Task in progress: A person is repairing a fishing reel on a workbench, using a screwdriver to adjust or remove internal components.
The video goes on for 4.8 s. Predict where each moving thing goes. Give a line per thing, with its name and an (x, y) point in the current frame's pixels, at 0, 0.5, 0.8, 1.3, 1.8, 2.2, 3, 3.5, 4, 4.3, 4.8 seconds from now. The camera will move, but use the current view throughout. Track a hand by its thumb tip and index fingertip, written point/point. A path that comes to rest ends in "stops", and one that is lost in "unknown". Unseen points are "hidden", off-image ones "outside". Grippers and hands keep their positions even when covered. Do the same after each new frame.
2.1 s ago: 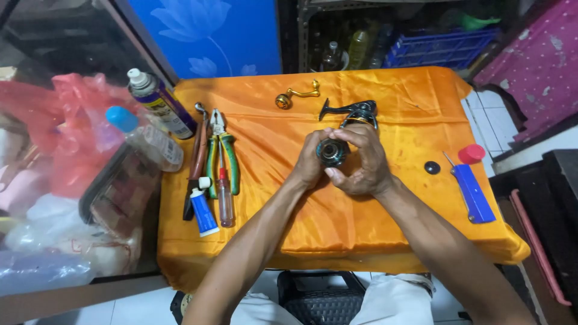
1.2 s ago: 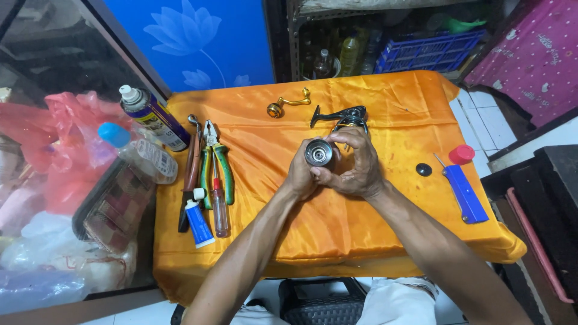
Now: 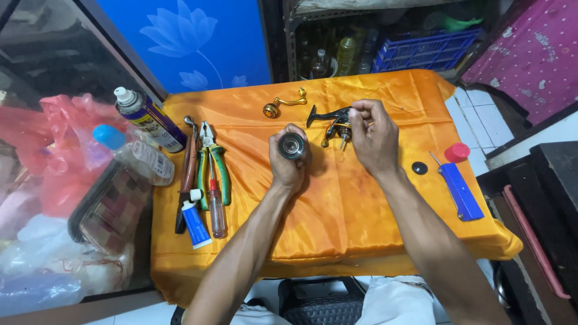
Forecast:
black metal fishing reel spool: (292, 146) (303, 149) (318, 160) (305, 144) (306, 152) (308, 151) (312, 156) (311, 159) (313, 158) (312, 156) (308, 154)
left hand: (283, 130)/(303, 139) (295, 132)/(313, 141) (315, 140)/(330, 153) (300, 128)/(314, 140) (301, 131)/(316, 142) (307, 137)/(323, 141) (306, 136)/(323, 143) (304, 140)/(323, 149) (310, 137)/(327, 145) (308, 136)/(325, 143) (302, 138)/(319, 147)
right hand: (354, 111)/(355, 106) (363, 106)/(371, 107) (346, 117)/(348, 115) (310, 172)/(314, 149) (308, 167)/(322, 145) (306, 167)/(320, 147) (311, 172)/(321, 147) (311, 177)/(322, 149) (312, 175)/(322, 148) (310, 172)/(313, 156) (311, 168)/(309, 151)

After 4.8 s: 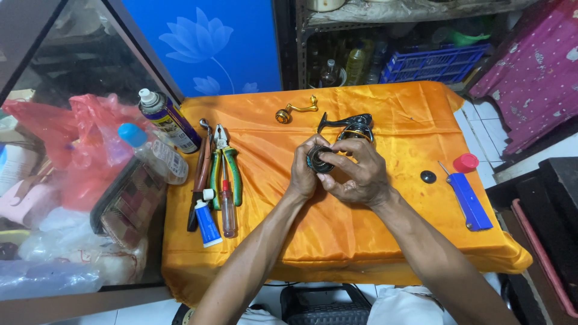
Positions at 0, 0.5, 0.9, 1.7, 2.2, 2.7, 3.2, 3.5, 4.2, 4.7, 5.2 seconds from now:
black metal fishing reel spool: (319, 159) (311, 150) (307, 149) (319, 160) (320, 150) (322, 152) (324, 150) (320, 149) (318, 145) (327, 149) (317, 142)
left hand: (313, 143)/(329, 152) (303, 133)/(321, 144) (298, 132)/(320, 142) (312, 144)/(328, 153) (312, 140)/(323, 150) (320, 142)/(340, 160) (308, 136)/(329, 142) (302, 139)/(322, 141) (306, 131)/(324, 139) (309, 132)/(327, 135) (298, 129)/(318, 131)
right hand: (322, 173)/(320, 156) (338, 161)/(346, 134) (374, 128)/(380, 114) (317, 177)/(324, 163) (320, 165)/(333, 140) (320, 165)/(333, 141) (321, 165)/(324, 149) (316, 169)/(317, 149) (350, 174)/(366, 127) (418, 136)/(377, 128) (337, 176)/(326, 162)

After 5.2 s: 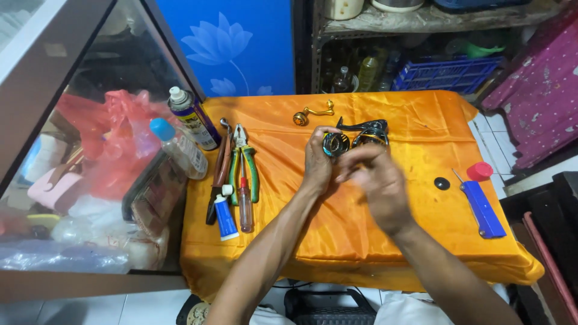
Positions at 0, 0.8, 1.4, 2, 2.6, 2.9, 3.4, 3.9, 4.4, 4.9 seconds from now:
black metal fishing reel spool: (335, 144) (342, 149) (334, 141) (321, 140) (325, 142) (328, 143) (331, 144) stops
screwdriver shaft with red collar: (243, 181) (243, 181) (358, 116) (350, 142) (350, 139) (348, 145) (353, 145) (356, 148) (358, 152) (352, 157)
clear plastic screwdriver handle: (246, 210) (246, 210) (417, 104) (390, 148) (388, 144) (383, 155) (392, 150) (391, 156) (401, 161) (387, 161)
right hand: (358, 175)/(347, 161) (256, 202)/(243, 212) (400, 113)/(403, 98) (359, 143)/(378, 128) (352, 143)/(361, 124) (349, 151)/(348, 137) (346, 145)/(353, 131) (347, 146)/(352, 142) (349, 148)/(355, 146) (343, 155)/(347, 152)

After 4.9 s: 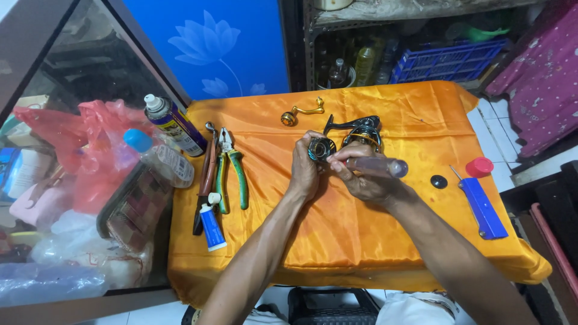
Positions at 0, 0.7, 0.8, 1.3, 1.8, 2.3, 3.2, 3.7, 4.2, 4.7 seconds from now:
screwdriver shaft with red collar: (341, 162) (349, 155) (352, 153) (348, 156) (348, 156) (352, 153) (350, 165) (358, 153) (373, 161) (358, 161)
clear plastic screwdriver handle: (377, 165) (389, 159) (392, 159) (385, 163) (385, 160) (392, 157) (386, 171) (399, 149) (420, 172) (399, 168)
left hand: (306, 135)/(323, 139) (313, 138)/(327, 147) (313, 141)/(329, 154) (316, 142)/(327, 160) (321, 137)/(330, 158) (317, 138)/(330, 157) (319, 139)/(332, 150) (315, 138)/(329, 147) (315, 139)/(336, 157) (319, 142)/(337, 158)
right hand: (331, 160)/(335, 157) (338, 154)/(342, 147) (338, 153)/(344, 145) (337, 152)/(341, 148) (337, 155)/(338, 147) (340, 152)/(342, 145) (339, 163)/(340, 163) (344, 151)/(348, 146) (355, 157)/(362, 153) (342, 157)/(345, 156)

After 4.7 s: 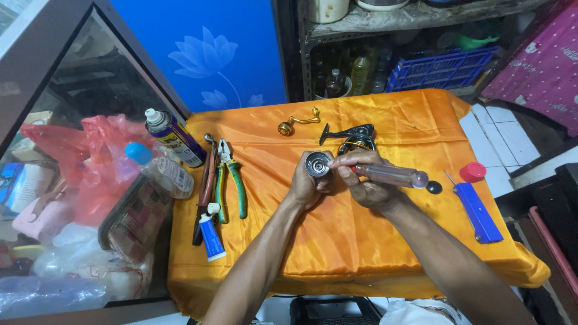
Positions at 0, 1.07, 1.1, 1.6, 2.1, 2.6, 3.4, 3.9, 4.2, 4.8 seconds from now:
black metal fishing reel spool: (318, 165) (322, 165) (322, 164) (295, 155) (256, 153) (267, 149) (264, 147) (289, 149) (289, 149) (298, 156)
screwdriver shaft with red collar: (352, 168) (347, 171) (349, 171) (356, 155) (328, 175) (332, 187) (318, 192) (216, 184) (207, 210) (326, 128)
clear plastic screwdriver handle: (393, 174) (385, 172) (387, 169) (335, 126) (298, 165) (309, 176) (297, 176) (272, 182) (257, 185) (229, 191)
left hand: (315, 150)/(333, 166) (320, 149)/(332, 159) (320, 149)/(332, 160) (286, 144)/(306, 149) (248, 151)/(267, 147) (260, 148)/(277, 144) (256, 146)/(276, 144) (279, 145)/(296, 154) (279, 144)/(296, 153) (290, 142)/(312, 152)
right hand: (337, 165)/(340, 164) (332, 171)/(334, 167) (332, 170)/(334, 165) (339, 152)/(341, 134) (317, 179)/(317, 168) (326, 193)/(322, 184) (304, 202)/(301, 188) (214, 197)/(220, 184) (200, 220)/(209, 197) (333, 146)/(320, 114)

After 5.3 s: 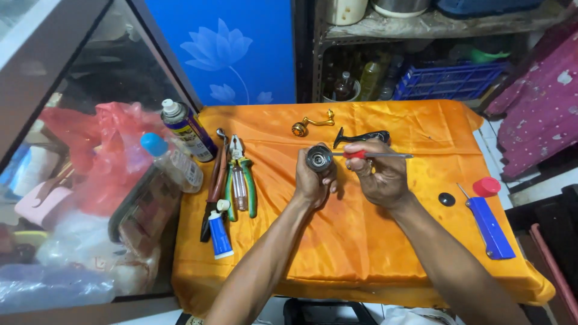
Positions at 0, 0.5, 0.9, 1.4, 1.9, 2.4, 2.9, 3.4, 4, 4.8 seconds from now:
black metal fishing reel spool: (319, 159) (318, 162) (321, 163) (327, 167) (326, 165) (325, 164) (325, 164) (326, 168) (316, 158) (323, 169)
screwdriver shaft with red collar: (358, 155) (352, 162) (355, 172) (362, 170) (358, 171) (361, 168) (365, 172) (361, 172) (381, 161) (362, 179)
left hand: (311, 143)/(328, 160) (313, 146)/(328, 157) (314, 146)/(330, 156) (318, 148)/(332, 160) (318, 148)/(331, 159) (315, 147)/(330, 158) (315, 146)/(329, 159) (317, 148)/(330, 160) (311, 142)/(326, 155) (325, 148)/(337, 168)
right hand: (350, 159)/(346, 149) (346, 163)/(337, 156) (338, 169)/(332, 165) (344, 169)/(340, 165) (340, 169)/(336, 167) (345, 168)/(341, 165) (346, 171)/(342, 169) (342, 173)/(339, 173) (358, 156)/(355, 154) (341, 174)/(338, 177)

